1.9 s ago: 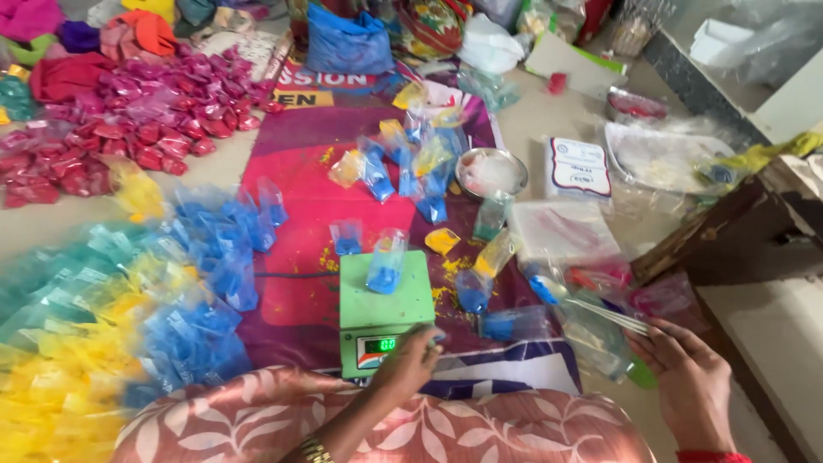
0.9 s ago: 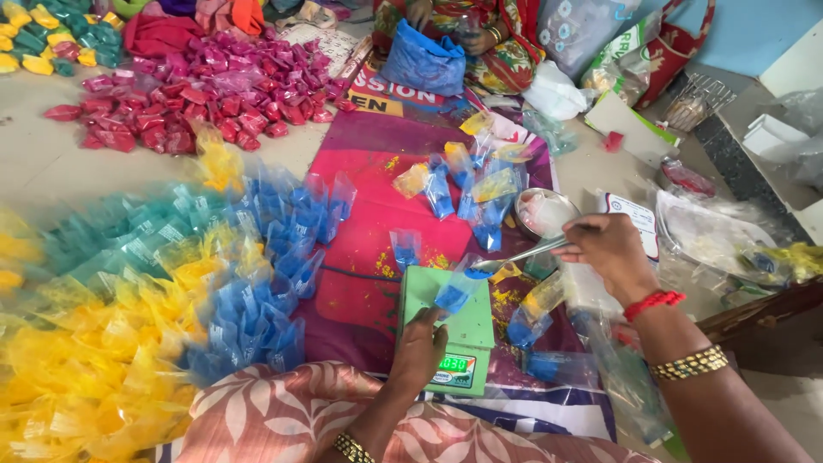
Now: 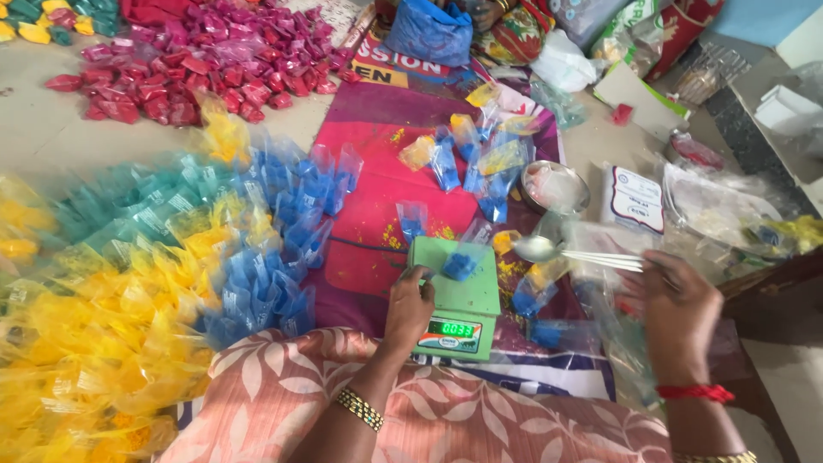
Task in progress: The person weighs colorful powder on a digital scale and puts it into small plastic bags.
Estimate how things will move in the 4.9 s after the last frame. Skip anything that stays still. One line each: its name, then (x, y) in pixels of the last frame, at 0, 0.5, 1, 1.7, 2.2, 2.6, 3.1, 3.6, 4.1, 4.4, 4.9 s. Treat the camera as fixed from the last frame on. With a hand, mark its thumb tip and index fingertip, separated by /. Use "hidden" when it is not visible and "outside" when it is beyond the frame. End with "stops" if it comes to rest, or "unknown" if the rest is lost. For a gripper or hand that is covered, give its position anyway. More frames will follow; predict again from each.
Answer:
bunch of steel spoons: (579, 256) (668, 357) (635, 338) (616, 348) (588, 366) (574, 370) (586, 371) (592, 369) (604, 281) (551, 235) (512, 239)
clear refill bag of blue powder: (556, 334) (556, 334) (552, 337) (555, 356) (528, 369) (510, 357) (510, 352) (504, 354) (463, 320) (496, 361) (501, 373)
left hand: (427, 281)/(428, 270) (459, 315)/(463, 305) (533, 352)/(532, 327) (543, 339)/(540, 341) (514, 340)/(506, 348) (482, 342)/(479, 349) (480, 343)/(473, 345) (477, 341)/(471, 342) (446, 314)/(445, 319) (468, 339)/(463, 342) (474, 347)/(471, 352)
right hand: (645, 270)/(643, 257) (728, 370)/(730, 361) (653, 347)/(652, 336) (672, 354)/(666, 343) (659, 375)/(650, 358) (650, 382)/(638, 366) (662, 390)/(656, 374) (666, 389)/(660, 376) (677, 310)/(668, 300) (615, 241)/(610, 234) (527, 251)/(523, 244)

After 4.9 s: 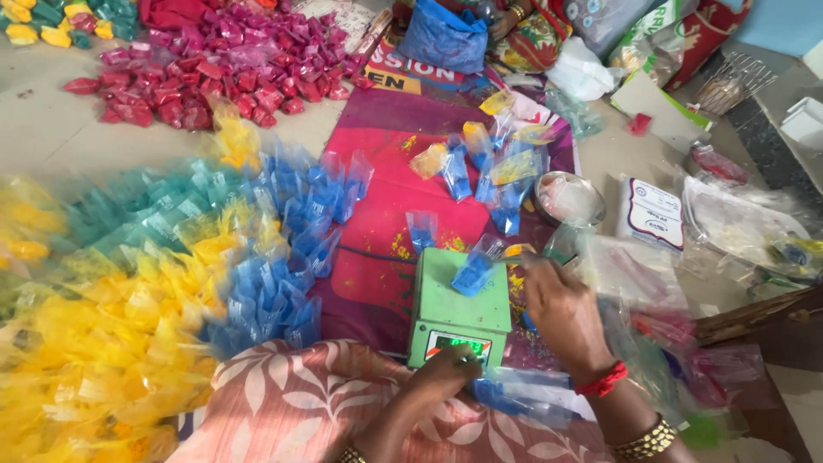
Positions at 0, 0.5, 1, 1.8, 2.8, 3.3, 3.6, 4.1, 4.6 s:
bunch of steel spoons: (521, 258) (590, 274) (602, 305) (526, 257) (669, 401) (571, 406) (571, 397) (551, 395) (584, 399)
clear refill bag of blue powder: (508, 394) (515, 417) (515, 417) (517, 418) (513, 397) (519, 379) (517, 374) (517, 384) (523, 373)
left hand: (480, 368)/(477, 372) (489, 389)/(488, 393) (489, 393)/(489, 394) (486, 390)/(484, 395) (485, 378)/(481, 382) (485, 364)/(481, 365) (485, 361)/(482, 361) (488, 365)/(482, 365) (490, 366)/(487, 352)
right hand: (536, 272)/(532, 264) (653, 301)/(651, 295) (670, 343)/(668, 335) (535, 276)/(531, 264) (782, 443)/(779, 438) (633, 441)/(641, 420) (641, 433)/(643, 411) (624, 425)/(622, 408) (650, 434)/(650, 420)

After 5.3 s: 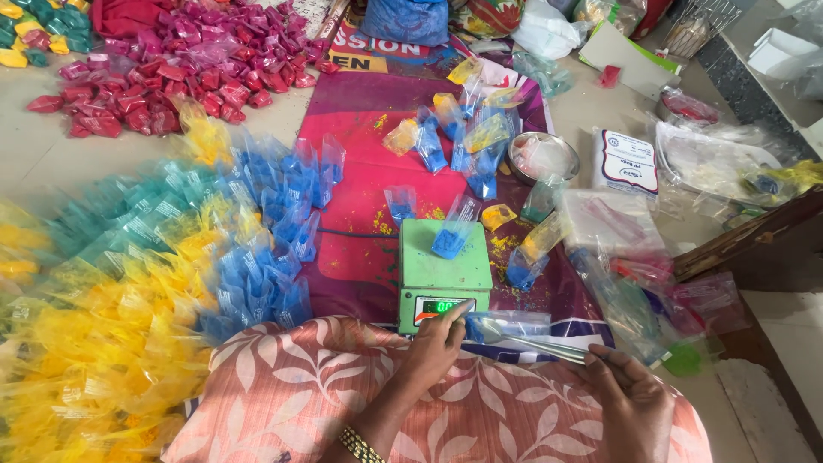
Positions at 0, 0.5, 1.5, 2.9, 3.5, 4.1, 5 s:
bunch of steel spoons: (534, 343) (538, 339) (540, 262) (582, 231) (640, 247) (675, 252) (662, 260)
clear refill bag of blue powder: (495, 328) (493, 327) (444, 279) (473, 315) (542, 317) (564, 309) (544, 312)
left hand: (462, 322)/(471, 301) (460, 328)/(468, 303) (418, 300)/(428, 292) (441, 327)/(452, 320) (515, 322)/(523, 328) (527, 328)/(523, 316) (515, 315)/(517, 319)
right hand: (593, 359)/(590, 350) (597, 357)/(594, 345) (611, 285)/(604, 279) (639, 267)/(635, 260) (695, 294)/(696, 289) (736, 305)/(737, 300) (740, 307)/(738, 298)

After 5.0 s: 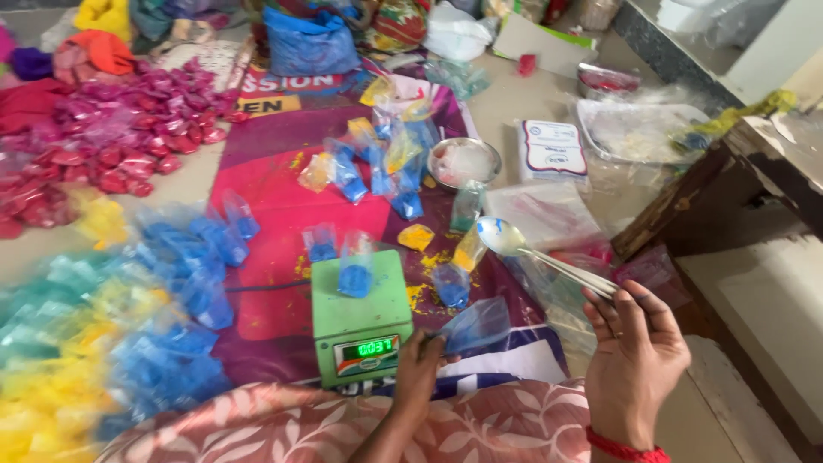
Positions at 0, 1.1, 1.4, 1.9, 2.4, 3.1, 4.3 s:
bunch of steel spoons: (547, 260) (399, 398) (431, 379) (423, 388) (430, 395) (440, 369) (372, 235)
clear refill bag of blue powder: (468, 329) (378, 376) (394, 367) (386, 392) (383, 409) (361, 375) (412, 406)
left hand: (440, 338)/(444, 341) (338, 372)/(349, 377) (352, 385)/(358, 381) (346, 380)/(354, 380) (342, 377)/(340, 374) (327, 368)/(339, 369) (385, 387)/(396, 386)
right hand: (629, 298)/(628, 287) (456, 415)/(455, 389) (495, 387)/(498, 369) (479, 395)/(481, 375) (477, 394)/(471, 390) (522, 384)/(515, 371) (415, 225)/(415, 215)

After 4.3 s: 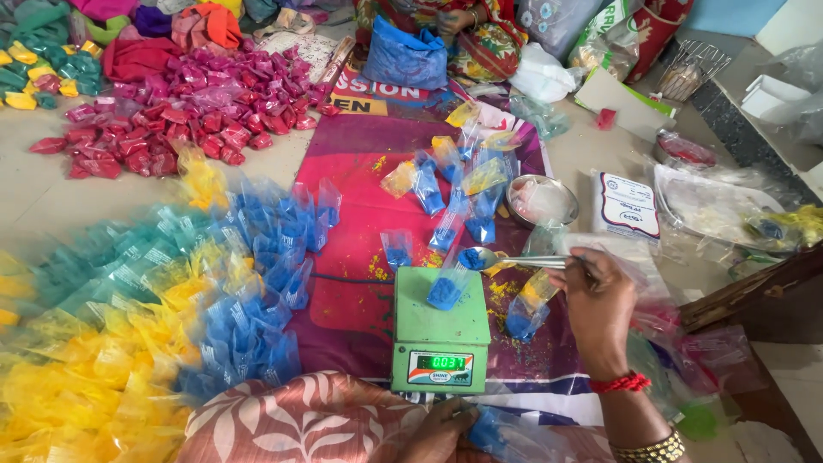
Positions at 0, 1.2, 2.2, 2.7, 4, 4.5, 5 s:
bunch of steel spoons: (517, 261) (611, 330) (659, 393) (645, 423) (566, 423) (537, 415) (540, 421)
clear refill bag of blue powder: (504, 435) (497, 426) (481, 403) (483, 400) (487, 395) (477, 390) (482, 393)
left hand: (476, 409)/(483, 411) (473, 412)/(477, 415) (459, 402)/(468, 405) (459, 399)/(468, 401) (461, 388)/(465, 389) (460, 387)/(461, 378) (459, 392)/(463, 388)
right hand: (569, 262)/(568, 252) (683, 377)/(682, 370) (771, 439)/(760, 430) (747, 452)/(742, 434) (620, 454)/(621, 437) (604, 452)/(600, 435) (603, 446)/(597, 432)

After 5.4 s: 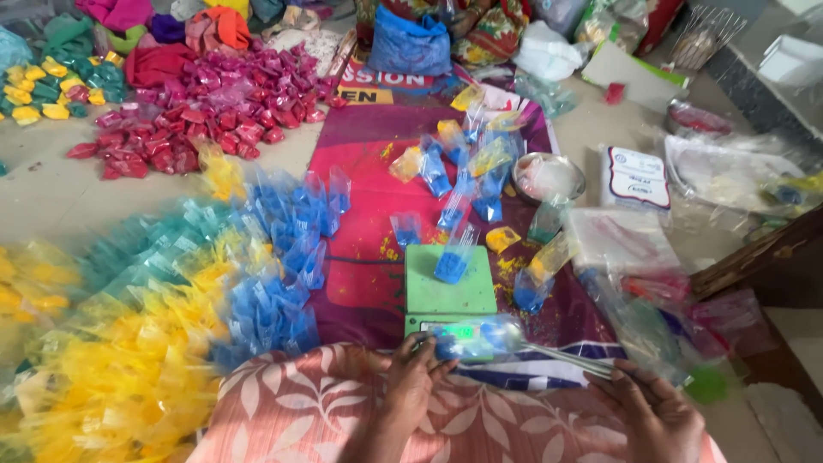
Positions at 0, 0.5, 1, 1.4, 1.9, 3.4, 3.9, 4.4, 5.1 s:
bunch of steel spoons: (547, 351) (520, 231) (476, 247) (556, 253) (632, 268) (613, 299) (606, 311) (599, 323) (594, 303)
small clear bag of blue powder: (453, 260) (453, 260) (453, 260) (453, 260) (453, 260) (340, 210) (345, 221) stops
clear refill bag of blue powder: (463, 341) (475, 346) (476, 354) (491, 376) (540, 344) (583, 354) stops
short clear bag of blue powder: (406, 230) (406, 230) (406, 230) (406, 230) (406, 230) (406, 230) (406, 230) (403, 236) (375, 286)
left hand: (432, 340)/(433, 336) (440, 345)/(443, 343) (443, 349)/(445, 346) (455, 365)/(460, 363) (511, 339)/(516, 339) (376, 204)/(371, 202) (407, 218)/(398, 209) (395, 225)/(390, 220) (373, 297)/(362, 284)
right hand: (623, 378)/(617, 366) (579, 247)/(576, 236) (493, 276)/(497, 276) (619, 282)/(618, 275) (694, 317)/(695, 312) (680, 332)/(672, 330) unknown

